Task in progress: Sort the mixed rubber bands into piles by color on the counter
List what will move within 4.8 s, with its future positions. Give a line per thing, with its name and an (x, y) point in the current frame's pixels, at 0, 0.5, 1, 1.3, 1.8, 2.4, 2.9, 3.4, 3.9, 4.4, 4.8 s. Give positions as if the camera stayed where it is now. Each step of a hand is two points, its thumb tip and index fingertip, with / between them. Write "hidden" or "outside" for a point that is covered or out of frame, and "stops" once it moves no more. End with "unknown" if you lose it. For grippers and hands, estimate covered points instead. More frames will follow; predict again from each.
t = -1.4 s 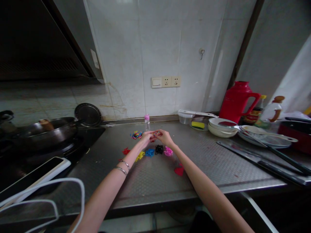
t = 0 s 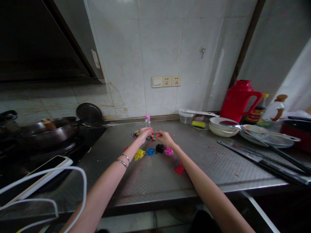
left hand: (152, 131)/(153, 129) (140, 132)/(142, 131) (126, 138)/(128, 136) (126, 138)/(128, 136) (123, 139)/(125, 137) (122, 141)/(123, 140) (121, 142)/(124, 141) (121, 143)/(124, 141) (121, 142)/(124, 140) (131, 139)/(133, 137) (132, 138)/(134, 138)
right hand: (158, 138)/(154, 134) (154, 147)/(149, 146) (159, 153)/(156, 149) (158, 154)/(155, 151) (167, 155)/(165, 149) (173, 151)/(172, 151) (162, 152)/(157, 147) (160, 151)/(157, 149) (169, 147)/(168, 148) (170, 144)/(168, 144) (171, 144)/(169, 145)

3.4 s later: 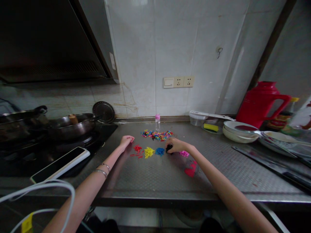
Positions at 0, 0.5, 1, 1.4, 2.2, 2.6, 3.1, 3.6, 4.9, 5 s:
pink rubber band: hidden hidden hidden (142, 135) (174, 142) (178, 145) hidden hidden hidden hidden
left hand: (132, 140)/(134, 139) (132, 139)/(134, 138) (141, 137)/(143, 136) (142, 136)/(143, 136) (171, 142)/(172, 143) (174, 148)/(176, 145) (143, 136)/(145, 134) (141, 136)/(143, 135) (136, 136)/(139, 134) (136, 136)/(139, 134)
right hand: (169, 151)/(166, 149) (179, 148)/(178, 149) (180, 145)/(178, 145) (181, 145)/(179, 146) (184, 142)/(180, 141) (184, 141)/(180, 141) (181, 141)/(177, 140) (164, 141)/(164, 139) (158, 138)/(157, 138) (152, 139)/(152, 139)

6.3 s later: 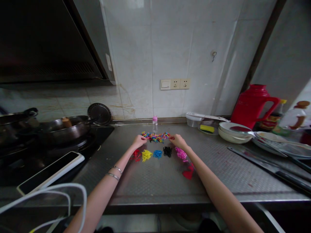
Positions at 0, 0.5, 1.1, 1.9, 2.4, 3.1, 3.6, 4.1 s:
left hand: (146, 141)/(147, 141) (150, 142)/(150, 142) (154, 141)/(155, 142) (150, 138)/(151, 138) (148, 138)/(149, 138) (149, 140)/(150, 140) stops
right hand: (170, 140)/(168, 139) (172, 140)/(169, 139) (172, 140)/(169, 139) (167, 141)/(164, 138) (164, 141)/(161, 136) (161, 147)/(155, 142) (174, 140)/(170, 137) (174, 141)/(170, 138)

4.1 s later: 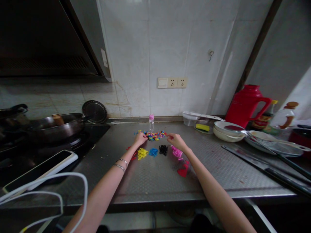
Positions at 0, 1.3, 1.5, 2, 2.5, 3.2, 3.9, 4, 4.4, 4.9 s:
left hand: (147, 139)/(147, 140) (163, 144)/(165, 144) (157, 142)/(158, 142) (135, 138)/(135, 139) (135, 138)/(136, 139) (135, 139)/(136, 140) (136, 140)/(137, 141) (136, 140)/(137, 141) (142, 141)/(142, 142) (147, 142)/(148, 142)
right hand: (170, 139)/(166, 136) (170, 140)/(167, 137) (170, 140)/(167, 138) (168, 140)/(165, 138) (161, 140)/(156, 138) (161, 137)/(157, 135) (149, 146)/(143, 145) (153, 143)/(148, 141) (163, 137)/(160, 136) (165, 138)/(162, 136)

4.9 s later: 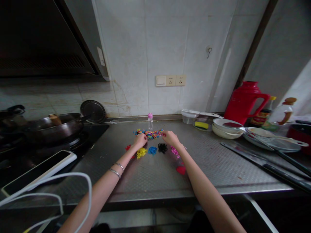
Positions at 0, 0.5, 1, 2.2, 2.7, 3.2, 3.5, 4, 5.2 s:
left hand: (146, 140)/(147, 141) (158, 144)/(159, 144) (150, 138)/(150, 138) (132, 140)/(133, 139) (133, 141)/(134, 140) (133, 141)/(134, 140) (133, 141)/(134, 140) (138, 137)/(136, 137) (162, 139)/(162, 140)
right hand: (164, 137)/(160, 134) (166, 137)/(163, 134) (167, 136)/(164, 134) (156, 139)/(155, 137) (157, 138)/(156, 139) (143, 144)/(141, 145) (146, 145)/(143, 145) (176, 140)/(172, 140) (188, 145)/(184, 143)

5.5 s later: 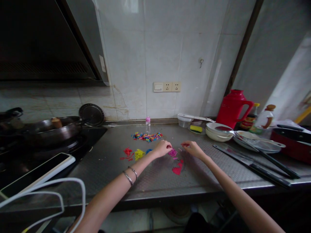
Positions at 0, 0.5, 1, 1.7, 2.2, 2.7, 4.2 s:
left hand: (172, 149)/(172, 150) (143, 135)/(143, 137) (131, 139)/(132, 140) (127, 139)/(128, 140) (126, 140)/(127, 141) (126, 139)/(127, 141) (132, 141)/(133, 141)
right hand: (185, 147)/(181, 145) (185, 144)/(182, 143) (174, 139)/(172, 136) (164, 135)/(162, 132) (163, 135)/(162, 130) (162, 133)/(162, 128) (162, 136)/(159, 134)

